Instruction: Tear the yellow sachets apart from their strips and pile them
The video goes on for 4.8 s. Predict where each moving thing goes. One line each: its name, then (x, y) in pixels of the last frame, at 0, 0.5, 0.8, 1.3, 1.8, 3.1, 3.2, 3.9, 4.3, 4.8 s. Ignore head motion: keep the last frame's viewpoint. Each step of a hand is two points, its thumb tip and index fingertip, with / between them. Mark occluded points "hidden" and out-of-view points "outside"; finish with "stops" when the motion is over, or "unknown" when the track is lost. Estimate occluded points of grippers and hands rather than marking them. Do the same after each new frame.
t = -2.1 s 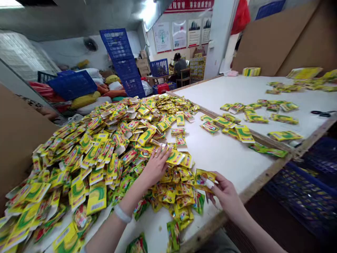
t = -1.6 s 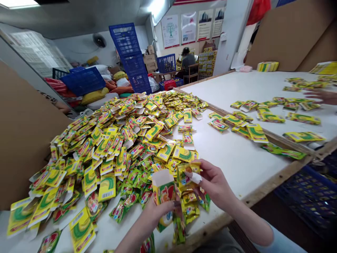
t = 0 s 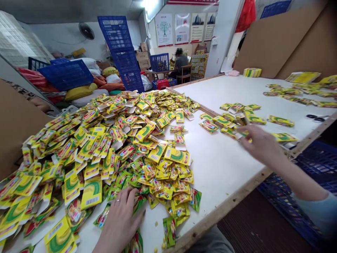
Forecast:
green snack sachet: (195, 200) (205, 192) (193, 186) (165, 176) (177, 185) (184, 190) (185, 188) (188, 206) hidden hidden
small yellow carton: (177, 156) (177, 156) (177, 156) (177, 156) (177, 156) (180, 202) (179, 201) (189, 221) (192, 230) (215, 157)
left hand: (142, 206)/(140, 190) (133, 195)/(135, 191) (144, 180)/(142, 178) (155, 180)/(154, 185) (167, 187)/(167, 196) (191, 207)/(189, 197) (192, 210)/(191, 201) (202, 240)/(199, 215) outside/(203, 216) (173, 208)/(172, 187)
right hand: (240, 138)/(234, 133) (209, 186)/(209, 188) (200, 182)/(202, 183) (172, 179)/(175, 181) (180, 182)/(180, 173) (197, 193)/(182, 196) (200, 194)/(184, 191) (209, 209)/(199, 212) (213, 229)/(200, 228) (234, 156)/(225, 150)

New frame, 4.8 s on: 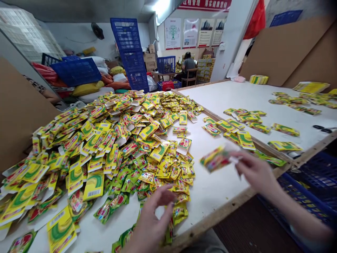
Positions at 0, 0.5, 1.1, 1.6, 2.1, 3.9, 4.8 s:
green snack sachet: (149, 212) (149, 212) (136, 212) outside hidden hidden hidden
yellow snack sachet: hidden (187, 172) (193, 183) outside (164, 242) (155, 178) (150, 177)
small yellow carton: hidden hidden hidden hidden hidden (130, 169) (146, 190)
left hand: (172, 207)/(172, 186) (143, 203)/(156, 189) (139, 209)/(133, 205) outside outside/(159, 227) (138, 170)/(143, 163) (156, 194)/(158, 190)
right hand: (235, 160)/(226, 154) (191, 181)/(184, 171) (197, 183)/(193, 175) outside outside/(161, 240) (152, 166)/(156, 171) (156, 180)/(149, 181)

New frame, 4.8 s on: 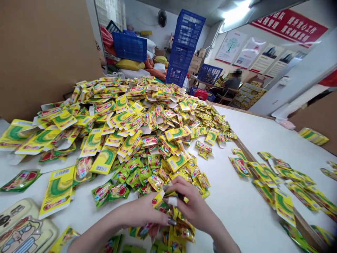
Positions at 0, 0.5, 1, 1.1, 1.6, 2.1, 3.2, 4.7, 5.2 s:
green snack sachet: hidden hidden hidden hidden (159, 170) (165, 182) hidden hidden hidden
yellow snack sachet: hidden hidden hidden hidden (185, 180) (171, 181) (179, 184) hidden hidden
small yellow carton: hidden hidden hidden hidden hidden hidden (162, 177) (167, 203) hidden
left hand: (172, 220)/(174, 214) (170, 223)/(173, 208) (149, 170)/(146, 165) (145, 174)/(141, 168) (163, 176)/(161, 165) (167, 188)/(168, 179) (159, 190)/(160, 160) (174, 232)/(174, 181) (140, 178)/(136, 172)
right hand: (174, 198)/(166, 196) (169, 199)/(166, 209) unknown

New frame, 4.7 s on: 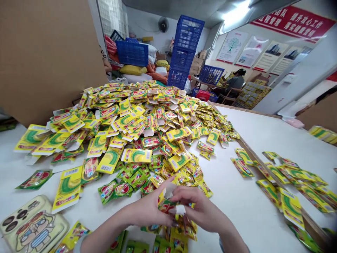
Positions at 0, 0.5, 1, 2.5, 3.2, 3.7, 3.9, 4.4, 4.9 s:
yellow snack sachet: hidden hidden (200, 176) (175, 179) (184, 181) (181, 184) (175, 186) hidden hidden
small yellow carton: (136, 156) (136, 156) (136, 156) (160, 164) (169, 196) (168, 197) (165, 196) (213, 155) hidden
left hand: (174, 227)/(174, 180) (142, 177)/(138, 171) (164, 175)/(164, 177) (160, 174)/(158, 151) (183, 217)/(184, 206) (178, 221)/(181, 205) (176, 220)/(178, 200) (167, 185)/(165, 161) (143, 173)/(141, 178)
right hand: (178, 206)/(167, 207) (232, 176)/(238, 170) (202, 176)/(209, 176) (173, 186)/(167, 178) (186, 183)/(182, 181) (186, 191)/(184, 185) (184, 193)/(178, 193) (224, 171)/(224, 164) (268, 179)/(282, 175)

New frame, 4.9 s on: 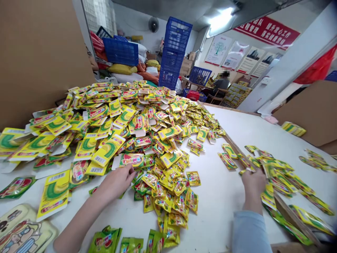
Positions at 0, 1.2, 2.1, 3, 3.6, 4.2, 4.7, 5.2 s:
yellow snack sachet: hidden (160, 179) (166, 178) (167, 178) (173, 178) (170, 182) hidden hidden
small yellow carton: (129, 161) (129, 161) (129, 167) (146, 180) (161, 192) (159, 192) (161, 191) (235, 148)
right hand: (248, 168)/(259, 164) (165, 177)/(164, 171) (167, 172)/(166, 174) (167, 171)/(165, 174) (173, 176)/(174, 172) (176, 182)/(168, 182) (176, 185)/(169, 189) (230, 157)/(233, 150)

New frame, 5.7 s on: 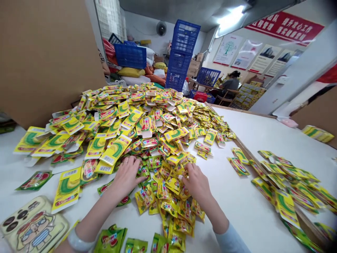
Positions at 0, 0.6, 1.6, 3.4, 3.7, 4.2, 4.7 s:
yellow snack sachet: hidden (181, 175) (170, 178) (158, 199) (179, 179) (176, 183) (170, 181)
small yellow carton: hidden hidden hidden (153, 168) (150, 173) (164, 193) (160, 194)
left hand: (145, 174)/(142, 162) (139, 169)/(138, 160) (159, 172)/(161, 164) (155, 167)/(162, 166) (159, 177)/(164, 174) (175, 210)/(177, 197) (170, 212)/(169, 209)
right hand: (182, 176)/(183, 172) (182, 179)/(185, 171) (177, 175)/(178, 166) (161, 204)/(155, 191) (179, 182)/(175, 175) (181, 188)/(170, 186) (179, 188)/(174, 184)

